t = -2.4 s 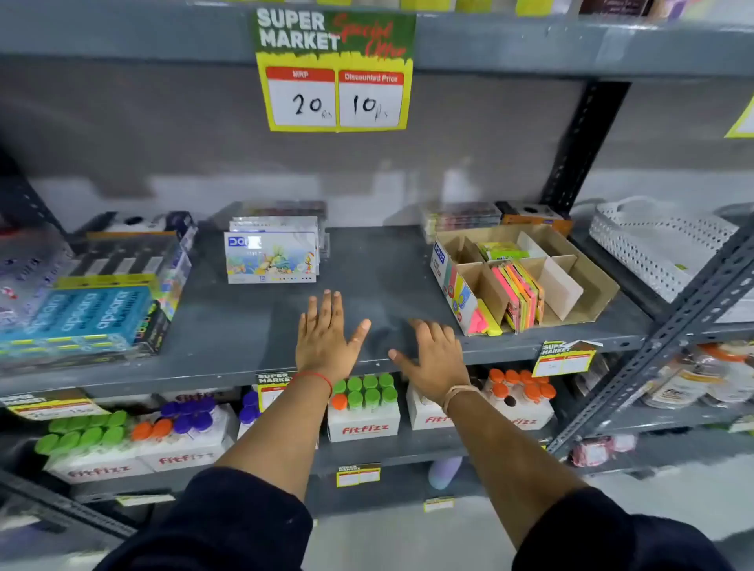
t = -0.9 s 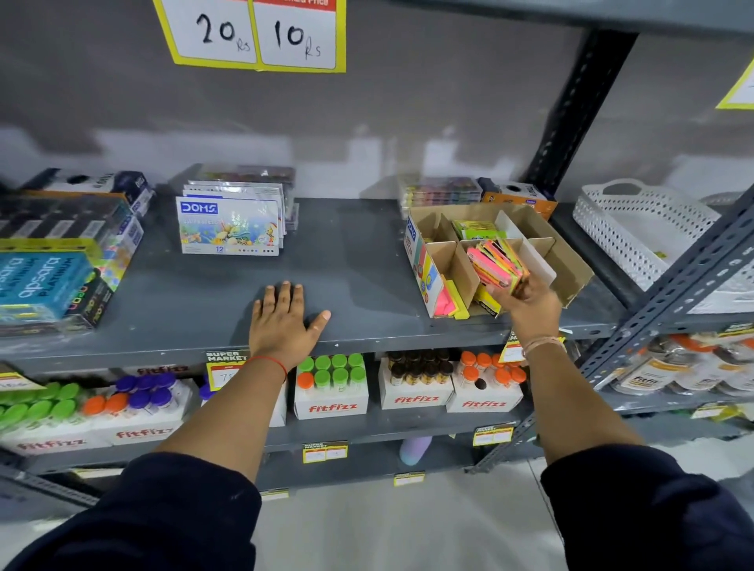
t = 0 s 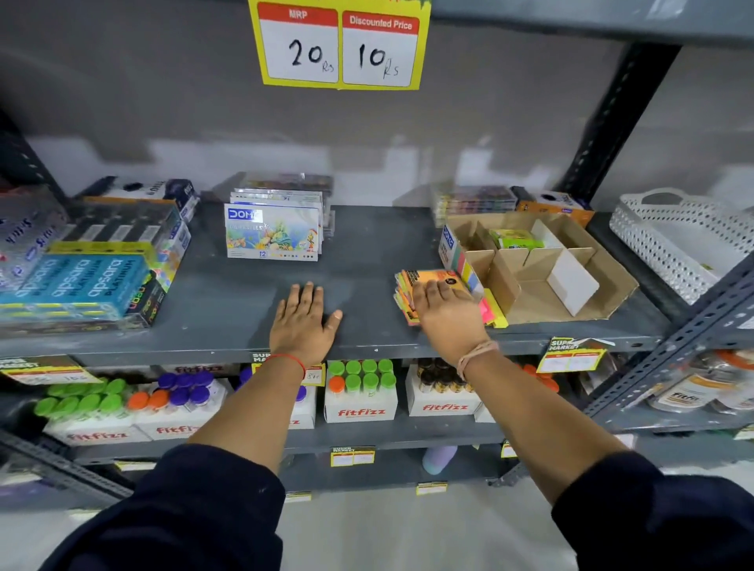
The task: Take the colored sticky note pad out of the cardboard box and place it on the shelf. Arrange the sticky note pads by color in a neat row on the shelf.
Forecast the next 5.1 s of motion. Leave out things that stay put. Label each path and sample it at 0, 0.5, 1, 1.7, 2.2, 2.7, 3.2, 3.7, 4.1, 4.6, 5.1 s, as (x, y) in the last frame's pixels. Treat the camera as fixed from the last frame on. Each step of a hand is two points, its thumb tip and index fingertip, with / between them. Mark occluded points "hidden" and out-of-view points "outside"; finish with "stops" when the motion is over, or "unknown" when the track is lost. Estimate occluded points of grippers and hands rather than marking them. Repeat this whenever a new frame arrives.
orange sticky note pad: (431, 288) (425, 295) (426, 292) (397, 228) (341, 267) (348, 271) stops
yellow sticky note pad: hidden hidden hidden (429, 290) (429, 290) (429, 290) (418, 267) (405, 262) stops
pink sticky note pad: hidden hidden hidden (431, 309) (431, 309) (431, 309) (431, 309) (431, 309) (431, 309) (427, 294) (419, 260)
right hand: (445, 346)/(439, 311) (427, 317)/(417, 258) (436, 308)/(427, 283) (415, 213)/(414, 215) (358, 273)/(353, 273) (401, 284)/(386, 236) (436, 298)/(416, 262) (419, 279)/(406, 260) (423, 275)/(409, 251) (436, 314)/(421, 264) (421, 270)/(410, 249)

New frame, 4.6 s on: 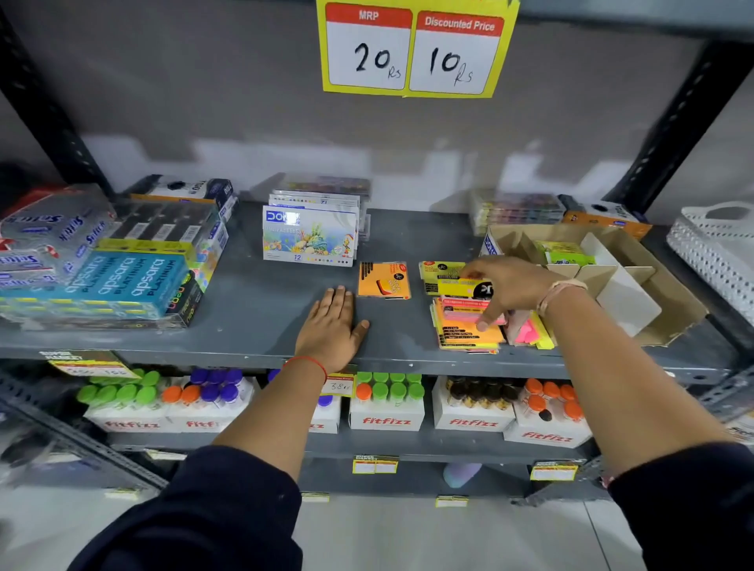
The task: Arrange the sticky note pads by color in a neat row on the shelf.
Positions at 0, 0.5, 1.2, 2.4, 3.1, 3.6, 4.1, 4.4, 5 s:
pink sticky note pad: (468, 310) (461, 273) (411, 317) (384, 326) stops
orange sticky note pad: (469, 334) (469, 334) (469, 334) (463, 321) (384, 277) stops
yellow sticky note pad: hidden hidden hidden hidden (452, 322) (452, 322) (459, 319) (460, 258) (441, 275)
left hand: (364, 317)/(347, 286) (364, 316)/(347, 286) (354, 314)/(347, 286) stops
right hand: (477, 332)/(462, 276) (464, 284)/(452, 261) (421, 293)/(415, 294) (477, 344)/(451, 291) (390, 294)/(376, 264) (439, 297)/(423, 260) (469, 346)/(457, 307) (461, 285)/(461, 250) (447, 296)/(433, 255)

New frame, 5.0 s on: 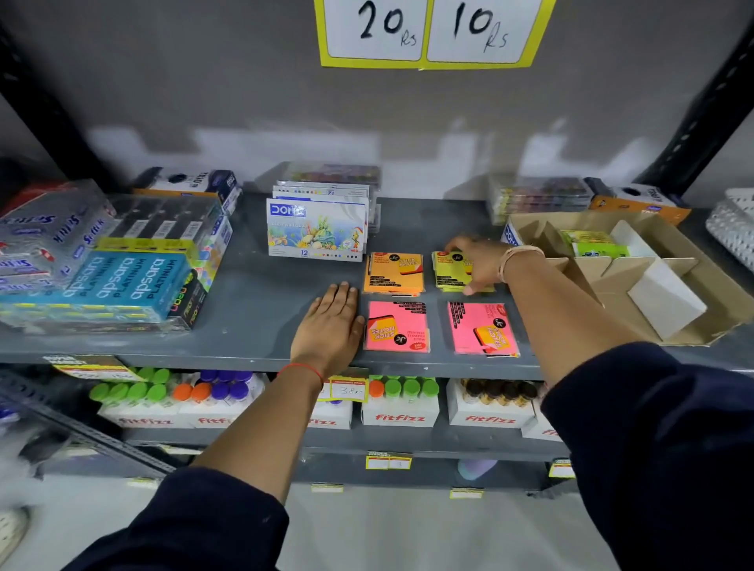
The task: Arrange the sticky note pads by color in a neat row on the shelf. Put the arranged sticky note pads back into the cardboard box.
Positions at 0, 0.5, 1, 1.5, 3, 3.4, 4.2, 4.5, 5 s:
pink sticky note pad: (482, 328) (480, 333) (394, 329) (391, 331) (643, 316) (630, 328) stops
left hand: (360, 311)/(352, 281) (359, 312)/(351, 282) (353, 311)/(351, 281) (354, 311)/(351, 280) (359, 315)/(350, 286) (371, 316)/(353, 286) (388, 323)/(369, 292) stops
right hand: (464, 292)/(448, 247) (484, 353)/(466, 297) (395, 348)/(385, 299) (393, 357)/(382, 302) (646, 342)/(597, 281) (619, 350)/(587, 296) (485, 279)/(475, 209) (464, 307)/(449, 255) (463, 295)/(452, 246)

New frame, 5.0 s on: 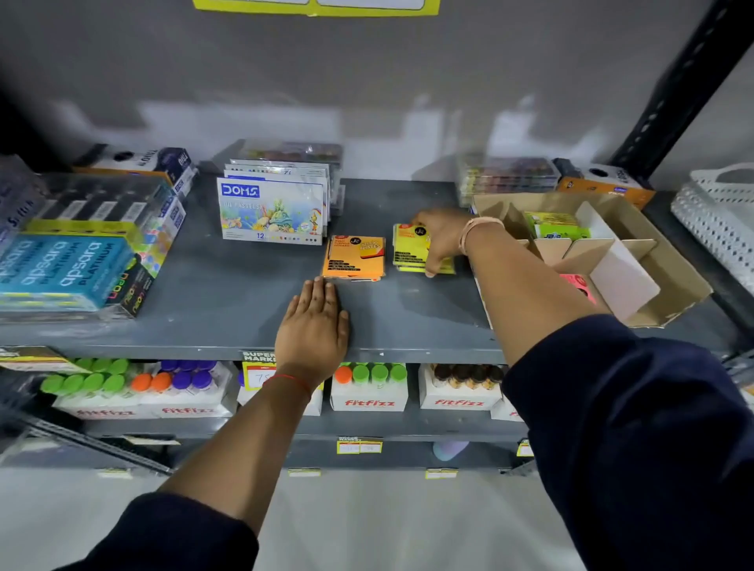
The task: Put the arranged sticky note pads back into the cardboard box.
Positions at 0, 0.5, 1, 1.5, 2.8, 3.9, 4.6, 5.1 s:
orange sticky note pad: (355, 257) (355, 257) (355, 257) (355, 257) (353, 259) (578, 263) (576, 288) (572, 280)
yellow sticky note pad: (419, 248) (568, 242) (579, 298) (561, 295) (570, 292) (570, 292) hidden hidden
left hand: (344, 310)/(328, 277) (389, 319)/(369, 286) (391, 321)/(371, 286) (391, 322)/(372, 287) (372, 324)/(354, 285) (427, 322)/(400, 288) stops
right hand: (424, 279)/(414, 228) (585, 278)/(557, 210) (607, 332)/(569, 273) (583, 307)/(550, 270) (361, 285)/(362, 248) (586, 294)/(589, 246) (593, 320)/(579, 285) (583, 313)/(570, 275)

